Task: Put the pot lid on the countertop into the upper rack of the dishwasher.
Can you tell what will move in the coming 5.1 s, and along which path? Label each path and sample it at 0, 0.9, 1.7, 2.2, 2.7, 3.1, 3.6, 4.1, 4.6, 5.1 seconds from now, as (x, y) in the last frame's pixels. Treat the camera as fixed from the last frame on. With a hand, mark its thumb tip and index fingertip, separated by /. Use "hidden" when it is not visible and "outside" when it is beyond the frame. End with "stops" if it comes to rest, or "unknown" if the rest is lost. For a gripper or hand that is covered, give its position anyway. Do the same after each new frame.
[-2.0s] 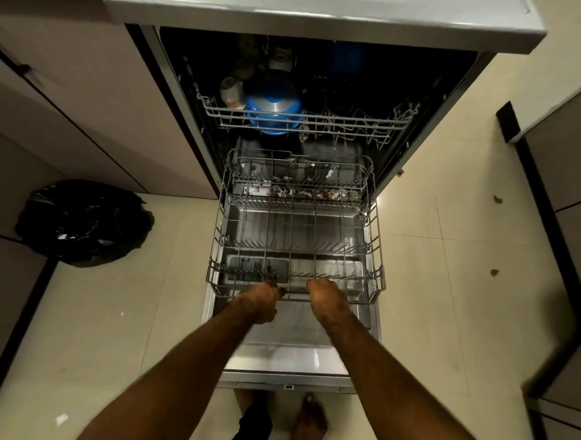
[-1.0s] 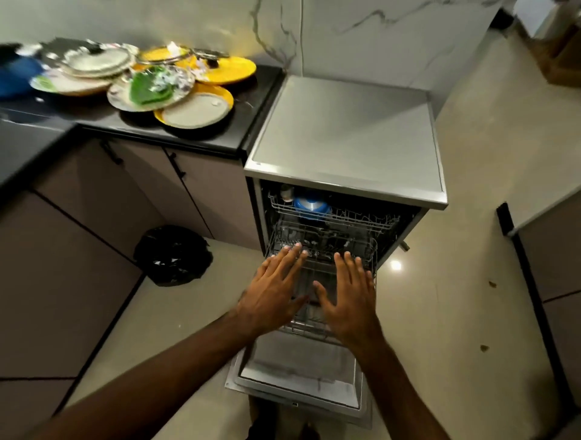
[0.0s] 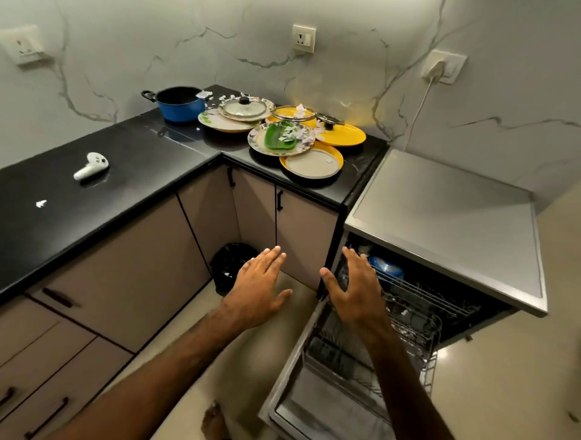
left hand: (292, 288)/(283, 248) (236, 201)/(239, 176) (272, 155)/(274, 142) (258, 134)/(261, 123) (254, 126)/(255, 119) (258, 115)/(254, 110) (255, 108)/(247, 95) (252, 107)/(246, 99) (249, 106)/(246, 97) (248, 104)/(245, 98)
right hand: (324, 270)/(346, 246) (265, 183)/(289, 172) (288, 141)/(303, 136) (268, 123)/(282, 119) (256, 132)/(270, 125) (258, 141)/(264, 125) stops

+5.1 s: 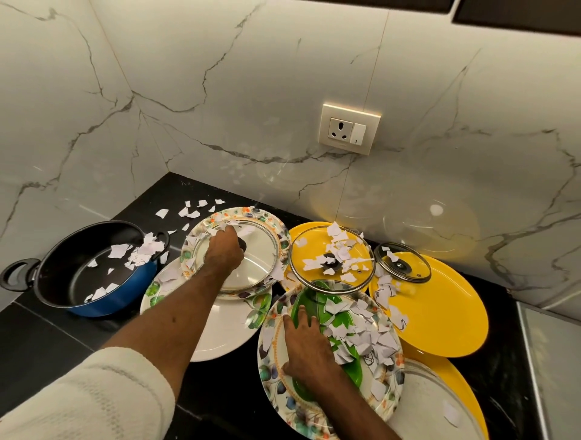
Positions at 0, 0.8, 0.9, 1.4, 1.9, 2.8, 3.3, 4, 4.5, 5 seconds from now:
glass lid with black knob: (236, 254) (304, 291) (316, 296) (323, 308) (315, 314) (309, 320) outside outside outside outside
left hand: (240, 250)/(231, 235) (308, 281)/(298, 258) (316, 287)/(313, 260) (298, 262)/(290, 268) (268, 259)/(282, 277) (244, 301)/(267, 308) (285, 418)/(306, 409) outside unknown
right hand: (284, 371)/(289, 313) (339, 289)/(320, 288) (355, 292)/(336, 291) (377, 296)/(355, 294) (347, 294)/(349, 272) (373, 343)/(353, 344) outside outside unknown

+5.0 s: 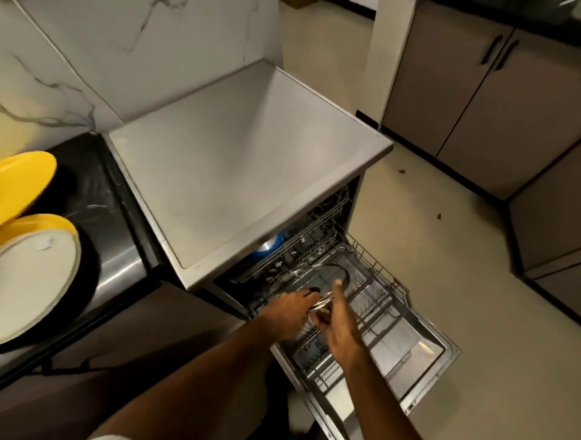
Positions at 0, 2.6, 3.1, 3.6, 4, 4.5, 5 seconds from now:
right hand: (328, 291)/(318, 299) (284, 286)/(294, 243) (106, 326)/(99, 267) outside outside outside outside

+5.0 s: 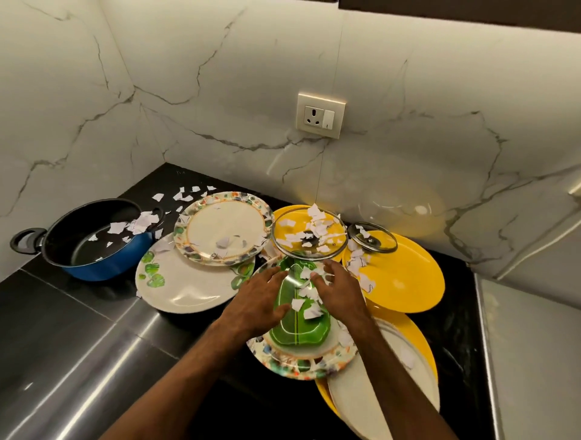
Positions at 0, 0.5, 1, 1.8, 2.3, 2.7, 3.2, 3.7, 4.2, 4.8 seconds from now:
large steel-rimmed glass lid: (310, 234) (310, 232) (306, 224) (325, 239) (321, 229) (322, 238) (309, 243) (292, 294) outside outside
left hand: (293, 304)/(287, 265) (304, 280)/(290, 256) (273, 231)/(282, 236) (298, 228)/(305, 218) (303, 239)/(299, 220) (301, 246)/(298, 225) (286, 248)/(281, 232) (252, 275)/(261, 284) (251, 393)/(263, 394) outside
right hand: (312, 274)/(322, 265) (323, 253)/(318, 259) (333, 255)/(326, 256) (309, 271)/(301, 246) (324, 278)/(323, 265) (321, 275)/(321, 270) (305, 302)/(303, 276) (340, 303)/(330, 299) outside outside

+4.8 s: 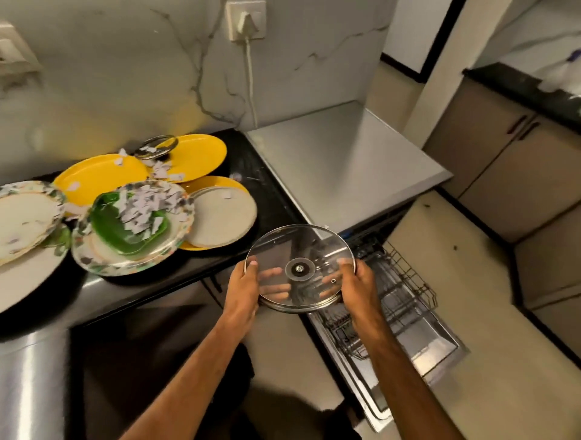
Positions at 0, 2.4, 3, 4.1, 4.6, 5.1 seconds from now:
right hand: (341, 260)/(333, 266) (391, 246)/(392, 248) (403, 242)/(408, 244) (374, 197)/(378, 172) (238, 187)/(245, 160) (182, 164)/(194, 144)

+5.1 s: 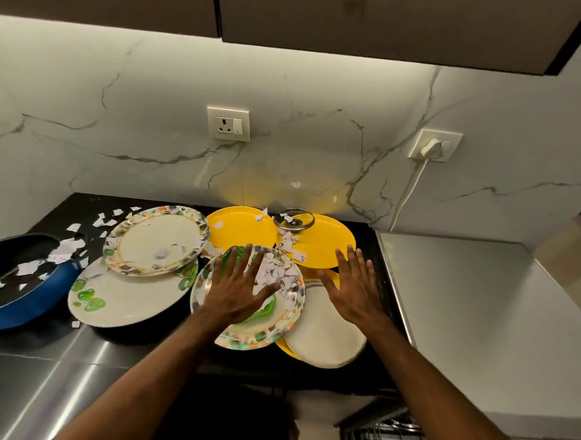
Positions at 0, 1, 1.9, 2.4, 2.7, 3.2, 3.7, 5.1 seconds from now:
small glass lid: (293, 220) (294, 220) (289, 231) (281, 234) (273, 230) (273, 240) (262, 255) outside
left hand: (276, 284)/(260, 247) (269, 236)/(251, 226) (278, 222)/(281, 225) (269, 225)/(271, 229) (260, 221)/(263, 225) (261, 228)/(264, 234) (242, 251)/(248, 256) outside
right hand: (324, 272)/(340, 249) (300, 228)/(301, 231) (283, 228)/(279, 215) (286, 223)/(286, 223) (277, 235)/(277, 230) (272, 246)/(268, 242) (283, 233)/(282, 245) outside

